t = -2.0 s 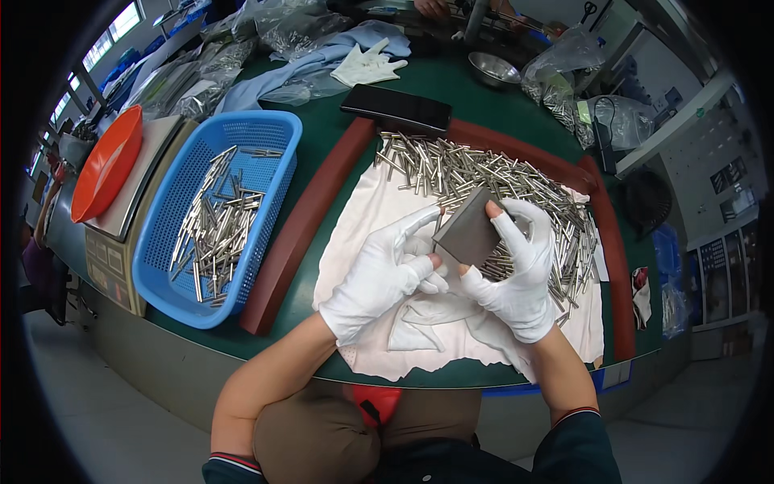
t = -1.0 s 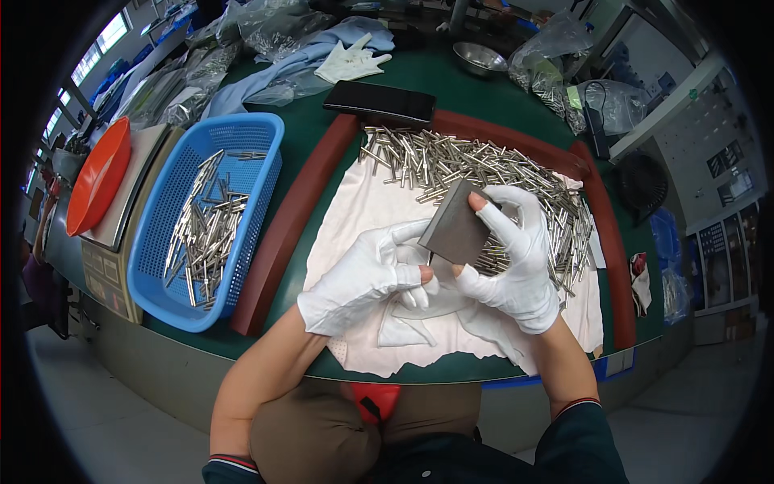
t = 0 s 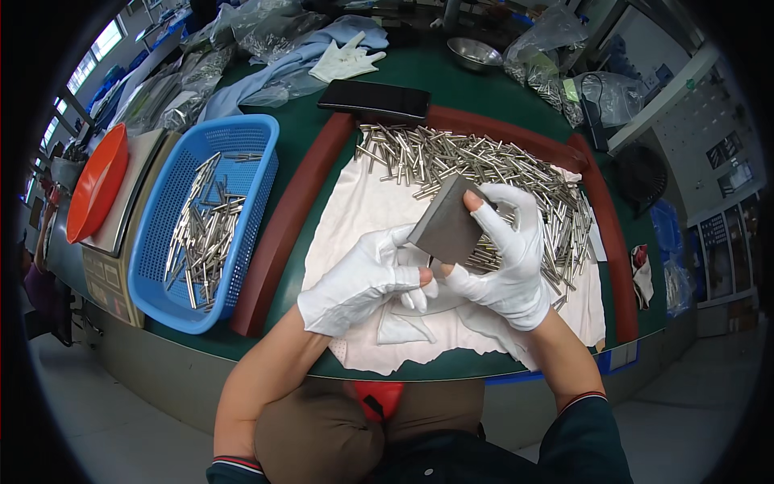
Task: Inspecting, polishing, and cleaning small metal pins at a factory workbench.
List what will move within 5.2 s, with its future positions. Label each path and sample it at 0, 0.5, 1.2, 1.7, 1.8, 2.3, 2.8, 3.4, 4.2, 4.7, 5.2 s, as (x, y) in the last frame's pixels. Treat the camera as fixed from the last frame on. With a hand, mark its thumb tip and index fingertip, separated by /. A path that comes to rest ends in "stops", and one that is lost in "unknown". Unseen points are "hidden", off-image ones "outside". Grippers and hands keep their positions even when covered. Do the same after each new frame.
dark gray sanding sponge: (449, 220) (470, 214) (464, 223) (462, 225) (452, 216) (481, 209) (459, 219) stops
small metal pin: (433, 254) (427, 236) (424, 241) (423, 235) (423, 234) (423, 228) (426, 237) (421, 246) (419, 243) (419, 236) (421, 236)
left hand: (430, 274)/(435, 226) (423, 263)/(426, 217) (421, 255)/(429, 213) (417, 251)/(425, 214) unknown
right hand: (449, 264)/(463, 192) (466, 256)/(488, 185) (456, 261)/(475, 206) (453, 260)/(473, 211) (446, 256)/(461, 203) (471, 249)/(504, 182) (460, 258)/(471, 189) (459, 266)/(468, 196) (454, 263)/(465, 193) (451, 256)/(472, 189) (451, 256)/(475, 189)

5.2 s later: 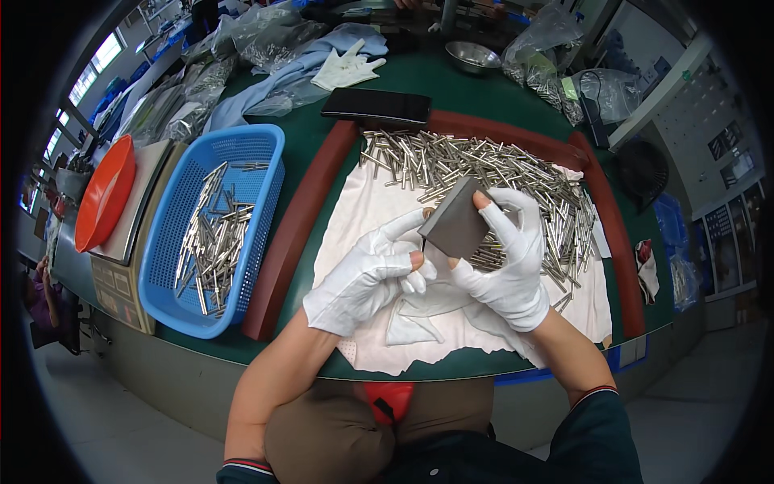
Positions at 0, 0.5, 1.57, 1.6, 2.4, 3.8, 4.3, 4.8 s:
dark gray sanding sponge: (457, 219) (461, 220) (462, 208) (469, 206) (466, 213) (460, 222) (500, 187) (507, 179)
small metal pin: (423, 238) (422, 229) (431, 241) (431, 241) (424, 231) (423, 246) (433, 277) (437, 290)
left hand: (416, 256)/(425, 214) (411, 250)/(418, 209) (419, 260)/(428, 222) (419, 261)/(428, 221) (417, 255)/(423, 208) (426, 268)/(421, 222) (413, 308)/(436, 264) (395, 306)/(413, 290)
right hand: (453, 257)/(474, 191) (457, 257)/(477, 190) (458, 248)/(478, 187) (459, 247)/(486, 184) (461, 255)/(481, 190) (462, 260)/(471, 196) (484, 221)/(523, 165) (491, 211)/(529, 159)

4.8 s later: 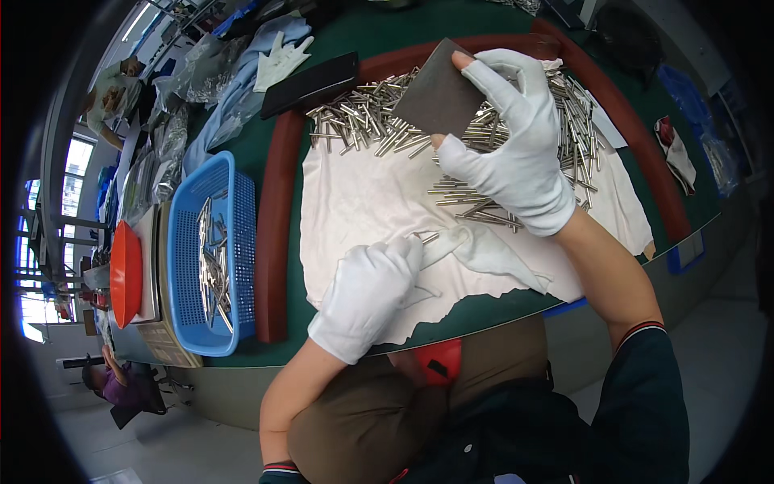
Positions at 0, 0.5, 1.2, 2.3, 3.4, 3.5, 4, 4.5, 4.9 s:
dark gray sanding sponge: (439, 94) (450, 90) (458, 79) (479, 53) (413, 152) (408, 158) (410, 160) (413, 162) (406, 165)
small metal pin: (427, 240) (351, 209) hidden hidden hidden hidden hidden hidden hidden
small metal pin: hidden hidden hidden hidden (376, 186) (378, 187) (381, 184) (378, 188) (391, 207)
left hand: (386, 270)/(399, 248) (346, 240)/(354, 213) (205, 264)/(202, 246) (436, 168)/(441, 162) (375, 211)/(377, 165) (379, 214)/(377, 164) (383, 213)/(375, 164) (373, 210)/(384, 164) (383, 220)/(398, 172)
right hand: (442, 137)/(452, 61) (447, 135)/(463, 57) (456, 121)/(472, 47) (474, 89)/(503, 22) (433, 195)/(412, 118) (432, 199)/(404, 125) (434, 200)/(401, 126) (436, 203)/(405, 127) (432, 209)/(399, 131)

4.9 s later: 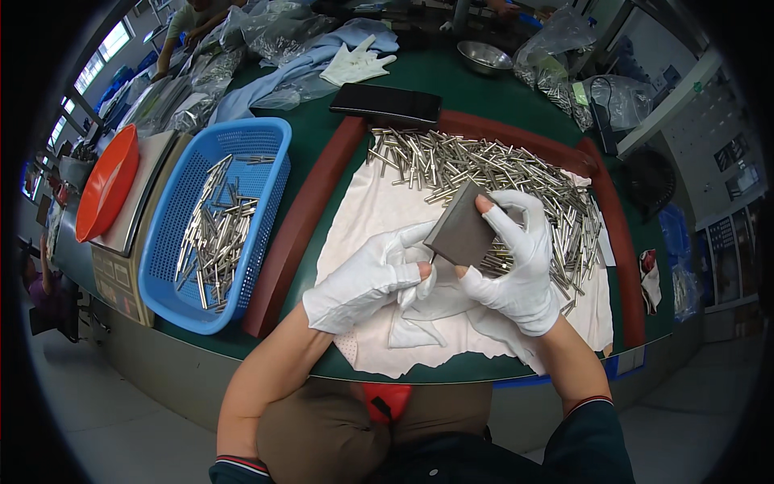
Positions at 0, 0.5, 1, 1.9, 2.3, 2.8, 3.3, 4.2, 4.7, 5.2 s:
left hand: (432, 265)/(442, 225) (431, 264)/(447, 225) (427, 263)/(443, 223) (426, 258)/(434, 219) (428, 260)/(438, 218) (424, 260)/(437, 219) (421, 252)/(438, 213) (418, 249)/(438, 219) (425, 252)/(439, 222) (426, 258)/(441, 226)

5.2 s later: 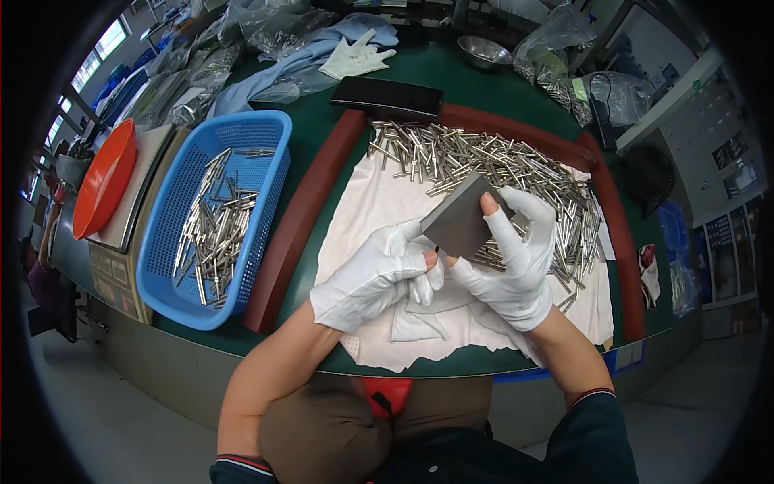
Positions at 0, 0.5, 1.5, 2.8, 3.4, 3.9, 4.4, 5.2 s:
dark gray sanding sponge: (462, 218) (482, 208) (465, 214) (466, 218) (467, 217) (512, 183) (519, 178) (530, 165)
left hand: (430, 250)/(443, 219) (415, 249)/(441, 213) (418, 249)/(436, 208) (418, 244)/(437, 209) (422, 247)/(434, 210) (437, 257)/(438, 212) (434, 269)/(441, 223) (390, 331)/(444, 283)
right hand: (455, 254)/(482, 193) (469, 248)/(503, 181) (460, 253)/(486, 188) (461, 257)/(482, 187) (463, 255)/(485, 187) (488, 219)/(537, 163) (498, 210)/(547, 159) (510, 194)/(557, 152)

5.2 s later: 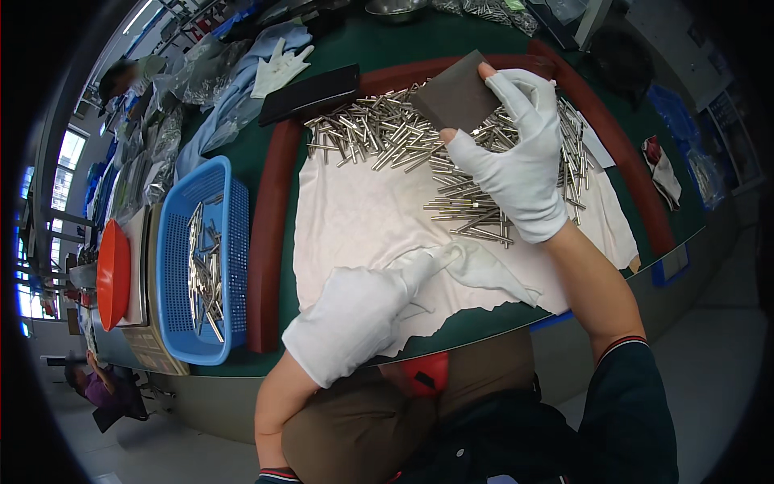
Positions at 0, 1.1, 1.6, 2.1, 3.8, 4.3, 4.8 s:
dark gray sanding sponge: (456, 94) (481, 70) (481, 82) (417, 160) (410, 170) (402, 173) (409, 173)
small metal pin: hidden hidden (396, 181) (380, 185) (387, 213) (395, 220) (388, 218)
left hand: (381, 311)/(419, 248) (463, 226)/(454, 217) (383, 204)/(390, 199) (384, 213)/(374, 164) (381, 231)/(401, 179) (386, 237)/(405, 183) (387, 232)/(397, 177)
right hand: (452, 133)/(478, 68) (470, 103)/(512, 47) (468, 120)/(500, 55) (430, 203)/(420, 128) (428, 218)/(411, 136) (422, 213)/(404, 134) (425, 222)/(409, 137)

